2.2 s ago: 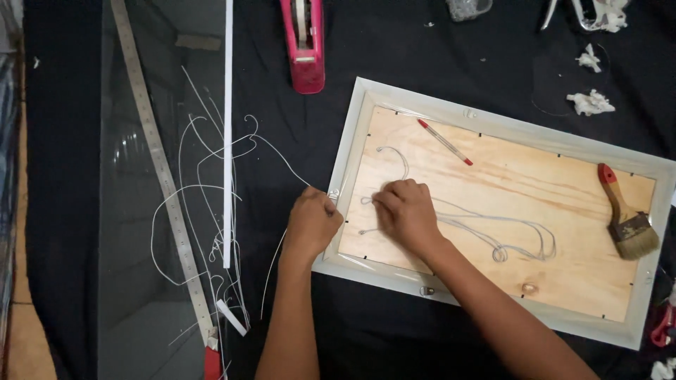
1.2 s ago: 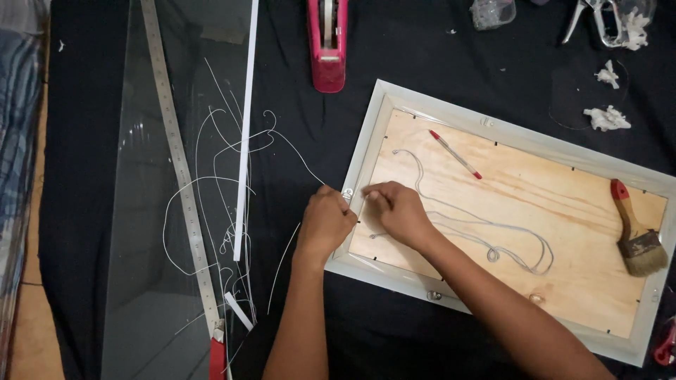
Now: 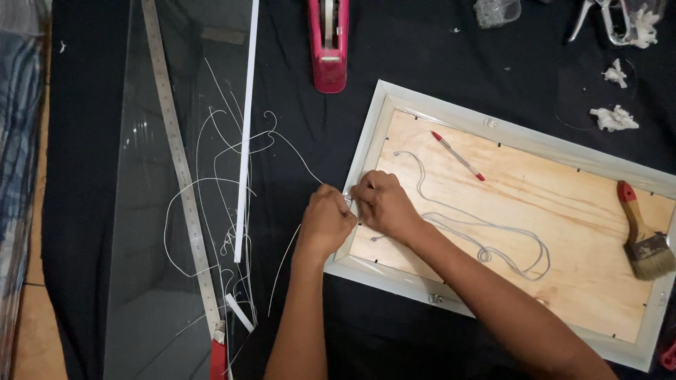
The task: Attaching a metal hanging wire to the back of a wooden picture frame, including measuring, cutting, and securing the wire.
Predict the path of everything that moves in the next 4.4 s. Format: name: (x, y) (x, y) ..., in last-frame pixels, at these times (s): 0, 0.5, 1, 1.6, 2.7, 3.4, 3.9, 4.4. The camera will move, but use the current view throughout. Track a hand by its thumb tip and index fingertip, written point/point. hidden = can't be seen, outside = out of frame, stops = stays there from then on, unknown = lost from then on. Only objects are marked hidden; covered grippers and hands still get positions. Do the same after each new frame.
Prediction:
left hand: (347, 219)/(345, 218) (348, 217)/(346, 216) (346, 215)/(345, 215) (346, 217)/(344, 215) (349, 217)/(346, 215) (349, 211)/(344, 216) (354, 215)/(352, 202) (369, 209)/(371, 192)
right hand: (356, 196)/(353, 196) (352, 201)/(352, 198) (356, 198)/(356, 192) (359, 194)/(352, 197) (353, 207)/(351, 199) (346, 203)/(352, 200) (373, 206)/(375, 208) (395, 212)/(392, 212)

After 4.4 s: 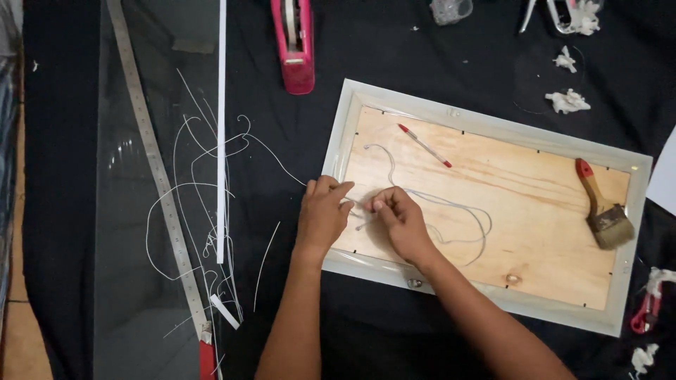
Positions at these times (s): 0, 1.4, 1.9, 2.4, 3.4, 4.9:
gray hanging wire: (431, 206) (432, 204) (402, 202) (381, 197) (376, 202) (544, 266)
left hand: (351, 203)/(352, 187) (340, 191)/(350, 181) (345, 186)/(346, 172) (368, 195)/(367, 187) (363, 197)/(364, 193) (489, 259)/(491, 256)
right hand: (375, 204)/(373, 204) (382, 199)/(380, 194) (391, 205)/(390, 209) (372, 191)/(367, 191) (374, 211)/(369, 200) outside

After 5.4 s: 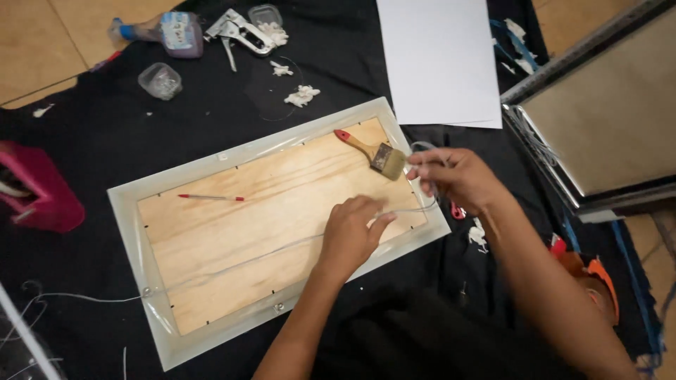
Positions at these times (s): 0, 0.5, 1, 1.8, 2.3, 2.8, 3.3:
gray hanging wire: (312, 237) (287, 242) (257, 259) (273, 245) (274, 244) (275, 244) (262, 255)
left hand: (395, 216)/(387, 201) (359, 201)/(362, 199) (295, 222)/(300, 219) (327, 229)/(333, 226) (330, 227)/(336, 227) (338, 231)/(344, 233) (332, 218)/(333, 217)
right hand: (424, 173)/(416, 158) (377, 224)/(377, 213) (389, 177)/(393, 190) (363, 199)/(361, 192) (337, 223)/(336, 221) (336, 228)/(333, 222) (340, 234)/(336, 232)

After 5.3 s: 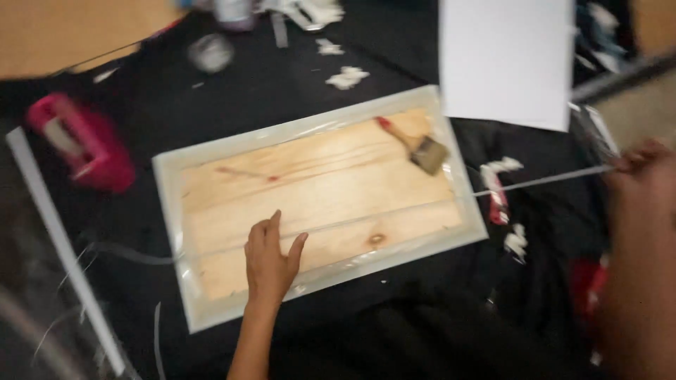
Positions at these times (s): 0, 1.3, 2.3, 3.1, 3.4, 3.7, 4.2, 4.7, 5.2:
gray hanging wire: (370, 216) (366, 233) (406, 228) (352, 231) (361, 227) (334, 224) (334, 224) (352, 229) (353, 235)
red utility knife: (496, 201) (496, 201) (496, 201) (510, 194) (512, 192) (545, 213) (455, 206) (448, 212) (435, 209)
left hand: (310, 236)/(283, 212) (463, 216)/(464, 216) (475, 178)/(468, 175) (464, 199)/(459, 194) (473, 207)/(468, 201) (359, 181)/(360, 154) (418, 221)/(405, 205) (455, 230)/(446, 219) (439, 223)/(432, 220)
right hand: (672, 140)/(661, 148) (470, 229)/(466, 224) (472, 218)/(472, 214) (509, 202)/(525, 200) (510, 205)/(525, 208) (557, 213)/(555, 214) (464, 210)/(457, 204) (453, 215)/(448, 233) (474, 210)/(487, 201)

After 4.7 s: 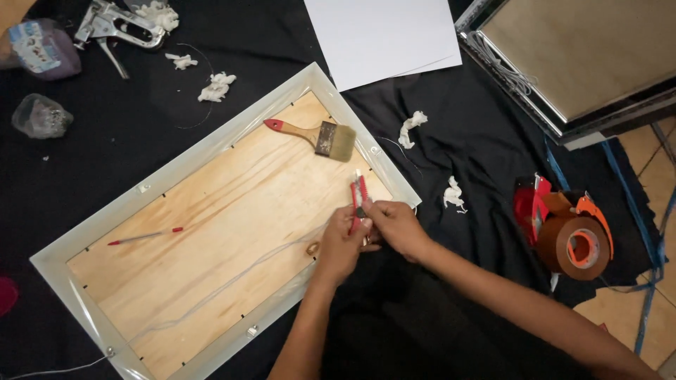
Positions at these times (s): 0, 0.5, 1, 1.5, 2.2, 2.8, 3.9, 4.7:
gray hanging wire: (264, 260) (267, 267) (267, 269) (266, 270) (263, 273) (263, 274) (269, 270) (272, 271)
red utility knife: (359, 202) (345, 203) (350, 201) (349, 198) (351, 199) (355, 196) (368, 195) (365, 198)
left hand: (368, 220)/(359, 210) (351, 219)/(346, 216) (351, 213)/(347, 209) (351, 211)/(347, 207) (355, 211)/(351, 206) (359, 203)/(346, 213) (367, 192)/(358, 201) (367, 196)/(360, 205)
right hand: (363, 204)/(365, 223) (383, 190)/(393, 175) (385, 189)/(388, 183) (382, 186)/(386, 184) (380, 184)/(385, 180) (384, 180)/(388, 182) (388, 179)/(390, 180) (387, 185)/(388, 184)

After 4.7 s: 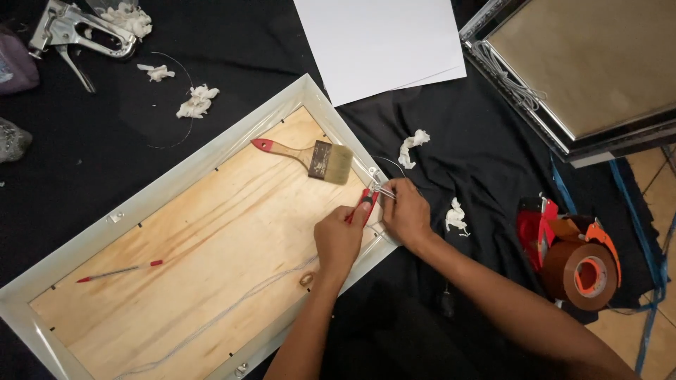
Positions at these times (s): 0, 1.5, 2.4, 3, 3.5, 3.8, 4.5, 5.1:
red utility knife: (363, 207) (310, 222) stops
left hand: (365, 205)/(357, 213) (370, 181)/(373, 169) (368, 177)/(379, 173) (367, 176)/(377, 174) (369, 177)/(378, 172) (377, 182)/(378, 170) (370, 174)/(379, 169) (374, 174)/(377, 172)

